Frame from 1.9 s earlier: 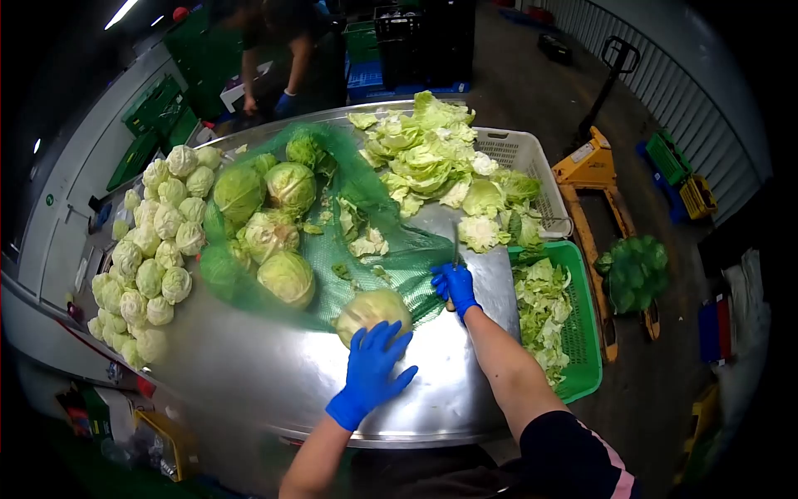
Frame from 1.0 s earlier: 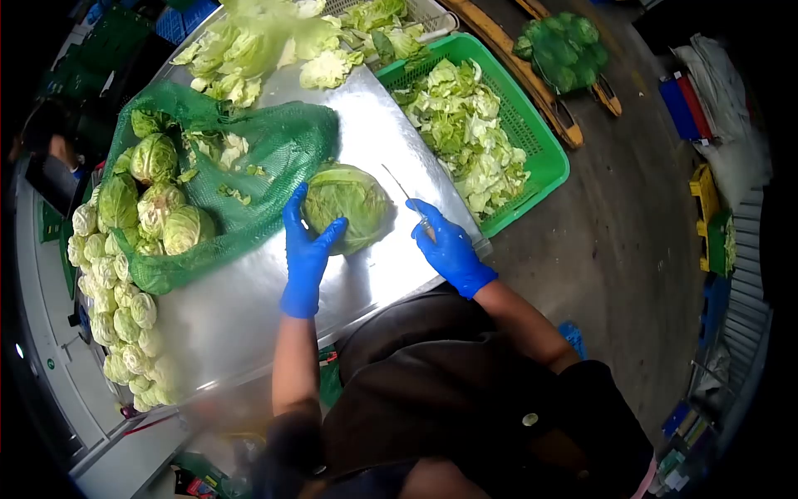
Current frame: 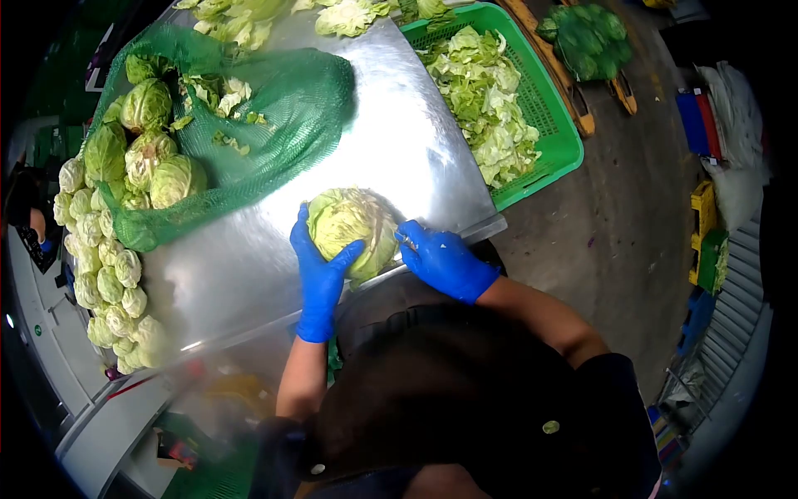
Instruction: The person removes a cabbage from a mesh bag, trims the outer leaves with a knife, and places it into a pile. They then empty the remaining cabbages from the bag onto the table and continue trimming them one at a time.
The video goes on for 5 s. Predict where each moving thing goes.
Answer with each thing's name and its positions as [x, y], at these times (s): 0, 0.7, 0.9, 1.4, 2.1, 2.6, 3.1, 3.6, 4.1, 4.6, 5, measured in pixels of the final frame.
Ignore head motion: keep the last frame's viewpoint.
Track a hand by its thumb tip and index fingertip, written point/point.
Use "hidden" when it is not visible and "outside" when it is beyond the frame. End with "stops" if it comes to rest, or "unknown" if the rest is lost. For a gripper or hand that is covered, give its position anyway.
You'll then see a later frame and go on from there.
cabbage head: [352, 233] [355, 228] [358, 229] [381, 201] [380, 188] [387, 172] [403, 142] [406, 175] [403, 138] [394, 137] [403, 149]
trimming knife: [399, 235] [400, 217] hidden hidden hidden [442, 103] [422, 115] [454, 146] [422, 138] [403, 115] [418, 144]
large green outer leaves: hidden hidden [391, 217] [442, 136] [525, 157] stops
left hand: [360, 244]/[307, 208] [364, 237]/[308, 200] [367, 251]/[309, 204] [389, 223]/[328, 178] [398, 218]/[323, 185] [408, 192]/[338, 148] [426, 169]/[368, 111] [400, 205]/[379, 122] [424, 158]/[364, 99] [408, 143]/[348, 106] [413, 165]/[354, 109]
right hand: [403, 244]/[404, 231] [401, 223]/[405, 213] [406, 226]/[397, 190] [477, 172]/[475, 154] [391, 182]/[401, 145] [428, 119]/[439, 118] [421, 120]/[428, 122] [436, 154]/[451, 117] [429, 150]/[447, 117] [406, 123]/[420, 122] [421, 154]/[438, 148]

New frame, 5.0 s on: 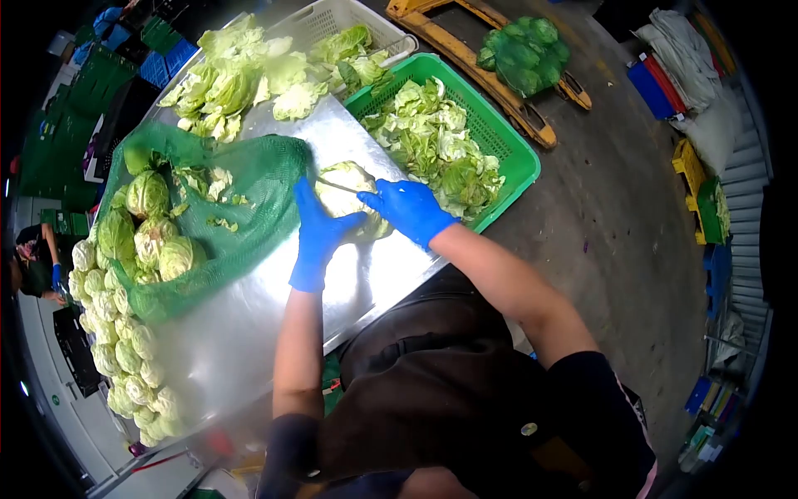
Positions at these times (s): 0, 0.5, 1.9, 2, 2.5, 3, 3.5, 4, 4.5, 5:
cabbage head: [350, 201] [356, 200] [333, 228] [326, 240] [345, 224] [345, 206] [343, 234] [354, 219] [357, 193] [361, 211]
trimming knife: [360, 193] [368, 182] hidden hidden [370, 192] [357, 186] [439, 163] [389, 199] [374, 187] [400, 146]
pale cabbage leaf: hidden hidden [345, 174] [367, 180] [401, 172] hidden hidden hidden hidden hidden
left hand: [360, 211]/[307, 178] [363, 213]/[317, 179] [353, 248]/[296, 214] [346, 264]/[292, 229] [359, 250]/[299, 225] [366, 217]/[316, 184] [355, 261]/[308, 210] [378, 256]/[311, 229] [384, 199]/[315, 162] [378, 236]/[322, 195]
right hand: [362, 200]/[381, 193] [367, 186]/[385, 184] [363, 177]/[378, 175] [383, 174]/[394, 167] [349, 210]/[371, 191] [357, 191]/[364, 165] [421, 172]/[428, 155] [371, 210]/[381, 188] [376, 195]/[380, 159] [393, 158]/[405, 157]

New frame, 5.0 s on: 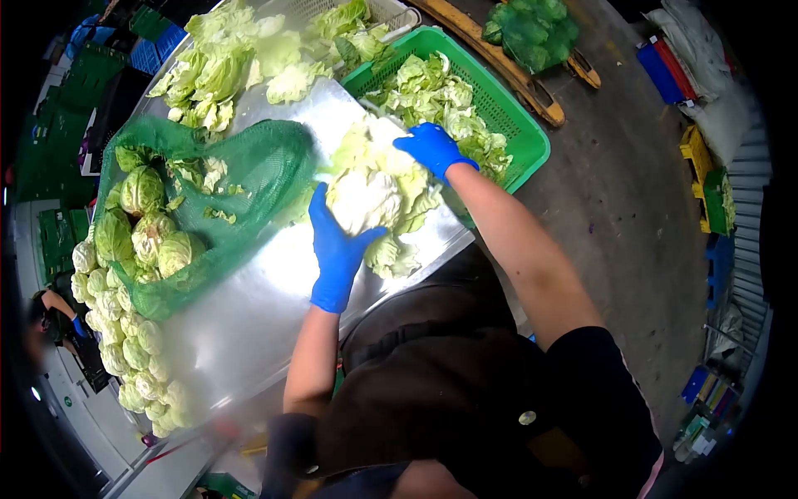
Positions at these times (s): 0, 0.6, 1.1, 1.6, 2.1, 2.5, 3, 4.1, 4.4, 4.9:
cabbage head: [364, 203] [364, 209] [377, 201] [371, 191] [389, 208] [383, 220] [369, 232] [360, 240] [353, 261] [322, 278]
trimming knife: [404, 130] [409, 159] [413, 188] [391, 184] [403, 144] [422, 157] [443, 172] [355, 191] [375, 178] [367, 199]
curved pale cabbage leaf: [380, 137] [334, 88] stops
bunch of loose cabbage leaves: hidden hidden hidden hidden [380, 187] [380, 187] [380, 187] [380, 187] [342, 205] [406, 146]
left hand: [383, 229]/[322, 188] [371, 262]/[320, 225] [396, 225]/[338, 177] [393, 194]/[351, 167] [404, 231]/[349, 182] [401, 245]/[347, 193] [391, 257]/[349, 200] [384, 253]/[343, 212] [378, 282]/[326, 249] [274, 293]/[292, 267]
right hand: [398, 144]/[410, 141] [351, 195]/[354, 167] [396, 199]/[409, 190] [397, 194]/[395, 152] [394, 150]/[405, 147] [398, 216]/[404, 186] [435, 189]/[442, 177] [355, 205]/[364, 185] [369, 195]/[379, 179] [425, 119]/[440, 102]

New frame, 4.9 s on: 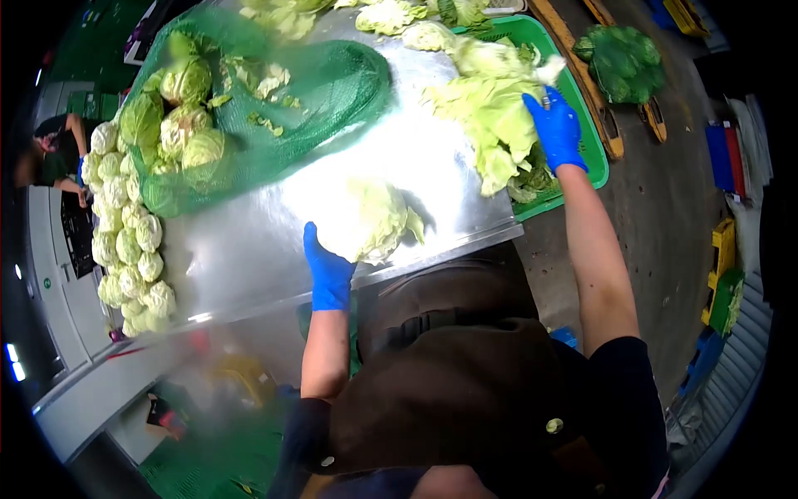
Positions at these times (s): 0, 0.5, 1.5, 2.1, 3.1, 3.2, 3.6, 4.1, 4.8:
cabbage head: [362, 220] [354, 190] [425, 174] [439, 167] [418, 201] [414, 194] [424, 179] [423, 192] [373, 190]
trimming knife: [440, 154] [427, 179] [463, 157] [459, 161] [485, 152] [444, 186] [442, 173] [459, 172] [473, 176]
bunch of loose cabbage leaves: [496, 119] [525, 131] stops
left hand: [306, 219]/[332, 199] [342, 198]/[341, 171] [451, 189]/[382, 144] [470, 189]/[408, 133] [440, 227]/[381, 176] [439, 217]/[379, 169] [457, 202]/[395, 155] [444, 215]/[389, 162] [323, 200]/[349, 169]
right hand: [519, 101]/[537, 91] [412, 192]/[410, 161] [457, 181]/[473, 134] [467, 172]/[472, 136] [469, 167]/[481, 135] [450, 199]/[461, 150] [458, 171]/[461, 154] [446, 186]/[454, 162] [449, 190]/[445, 118]

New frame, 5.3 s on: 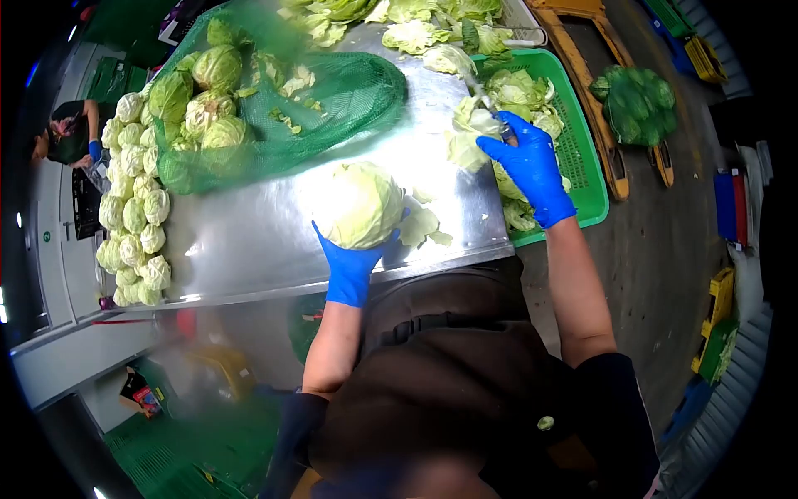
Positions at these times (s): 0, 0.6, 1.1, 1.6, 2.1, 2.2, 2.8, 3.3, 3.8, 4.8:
cabbage head: [357, 206] [354, 198] [301, 235] [221, 246] [228, 245] [231, 244] [133, 250] [118, 252] [121, 204] hidden
trimming knife: [499, 122] [407, 158] [350, 209] [280, 210] [225, 213] [229, 212] [266, 200] [303, 201] [464, 160] hidden
left hand: [341, 203]/[362, 177] [288, 229]/[343, 194] [264, 264]/[280, 231] [204, 265]/[209, 242] [238, 250]/[206, 232] [239, 250]/[209, 231] [123, 267]/[129, 254] [99, 256]/[107, 252] [114, 210]/[116, 201] [198, 164]/[213, 154]
right hand: [473, 143]/[479, 115] [388, 197]/[383, 156] [348, 214]/[349, 225] [386, 161]/[388, 154] [225, 232]/[230, 209] [227, 230]/[230, 212] [264, 220]/[271, 222] [301, 223]/[304, 226] [464, 161]/[462, 161] [228, 141]/[245, 122]

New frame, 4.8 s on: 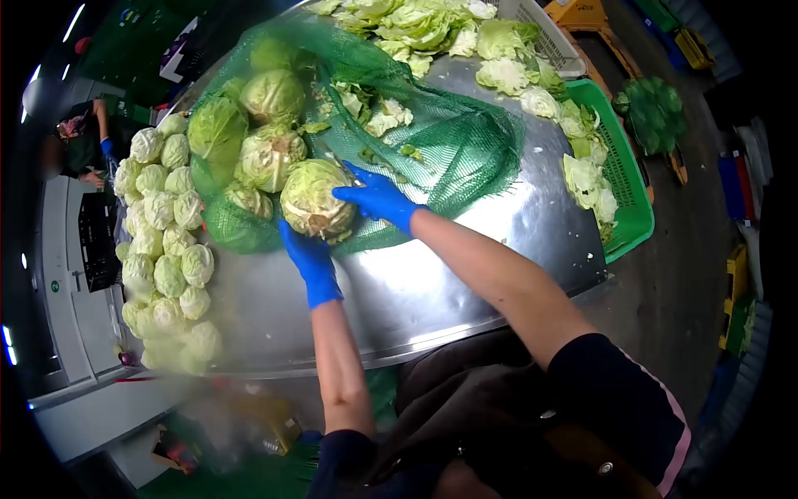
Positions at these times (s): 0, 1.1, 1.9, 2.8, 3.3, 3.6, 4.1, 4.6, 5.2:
cabbage head: [319, 200] [541, 236] [543, 237] [547, 258] [549, 251] [544, 256] [551, 233] [551, 227] [561, 238]
trimming knife: hidden [582, 253] [564, 242] [592, 230] [604, 207] [610, 196] [589, 204] [587, 222] [608, 200]
left hand: [284, 220]/[294, 205] [566, 260]/[531, 216] [567, 261]/[523, 216] [560, 268]/[528, 221] [572, 279]/[533, 222] [558, 292]/[537, 224] [576, 260]/[528, 210] [577, 248]/[530, 194] [567, 275]/[553, 207]
right hand: [337, 191]/[343, 166] [582, 267]/[585, 263] [563, 261]/[561, 253] [587, 234]/[589, 203] [579, 217]/[573, 208] [594, 209]/[608, 182] [584, 215]/[587, 210] [588, 231]/[591, 197] [603, 218]/[605, 196]

